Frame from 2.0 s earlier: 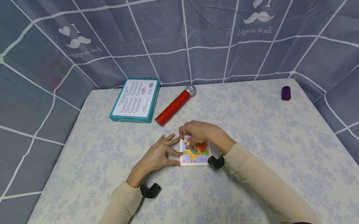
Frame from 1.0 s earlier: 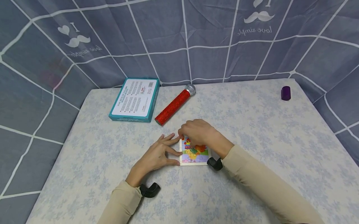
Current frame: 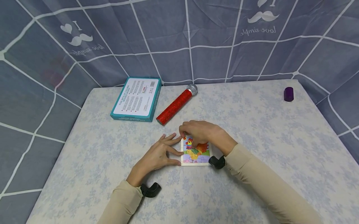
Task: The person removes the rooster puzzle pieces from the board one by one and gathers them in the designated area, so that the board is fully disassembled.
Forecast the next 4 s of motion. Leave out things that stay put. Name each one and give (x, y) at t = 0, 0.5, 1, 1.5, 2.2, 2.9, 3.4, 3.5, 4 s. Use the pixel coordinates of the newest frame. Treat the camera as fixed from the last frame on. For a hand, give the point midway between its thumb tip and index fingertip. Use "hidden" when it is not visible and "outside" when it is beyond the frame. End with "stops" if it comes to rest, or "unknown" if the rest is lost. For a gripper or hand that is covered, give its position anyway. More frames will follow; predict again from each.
puzzle piece with sun and rooster beak: (187, 141) (188, 141) (188, 141) (187, 140) (188, 140) (220, 135) stops
right hand: (187, 144) (186, 144) (185, 144) (184, 139) (186, 137) (217, 131) (219, 132) (220, 132) (212, 133)

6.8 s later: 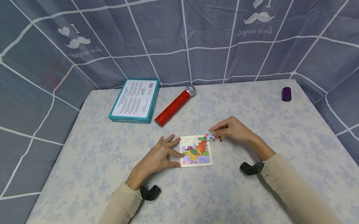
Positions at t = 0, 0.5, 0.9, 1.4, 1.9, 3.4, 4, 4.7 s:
blue puzzle piece with rooster comb: (209, 136) (232, 135) (231, 136) (231, 136) (232, 136) hidden hidden hidden
right hand: (210, 133) (232, 132) (231, 133) (232, 133) (232, 132) (201, 142) (202, 145) (199, 140)

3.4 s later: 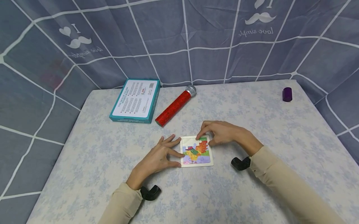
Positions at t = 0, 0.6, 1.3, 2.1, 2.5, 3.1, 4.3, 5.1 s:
green and orange tail corner puzzle piece: (204, 142) (204, 142) (204, 142) (215, 139) (239, 136) (246, 136) stops
right hand: (201, 143) (202, 145) (199, 140) (212, 133) (236, 130) (242, 131) (241, 127) (192, 144)

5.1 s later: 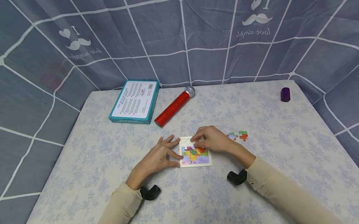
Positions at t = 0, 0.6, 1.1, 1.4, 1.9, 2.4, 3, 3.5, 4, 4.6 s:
puzzle piece with purple and yellow rooster chest: (187, 151) (187, 151) (187, 151) (187, 151) (208, 147) (224, 146) (221, 148) (222, 148) hidden hidden
right hand: (191, 144) (187, 150) (187, 150) (187, 148) (208, 143) (224, 143) (223, 145) (223, 144) (208, 143) (196, 149)

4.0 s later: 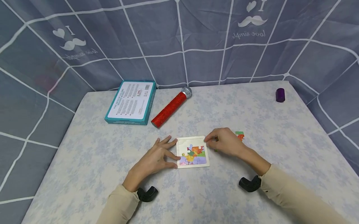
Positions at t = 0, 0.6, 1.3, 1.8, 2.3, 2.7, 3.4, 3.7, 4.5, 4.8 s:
puzzle piece with green rooster wing: (192, 152) (192, 151) (192, 151) (192, 151) (210, 150) (229, 149) (229, 147) (229, 148) hidden hidden
right hand: (205, 143) (193, 150) (193, 149) (195, 148) (213, 146) (230, 145) (231, 144) (231, 144) (204, 144) (197, 148)

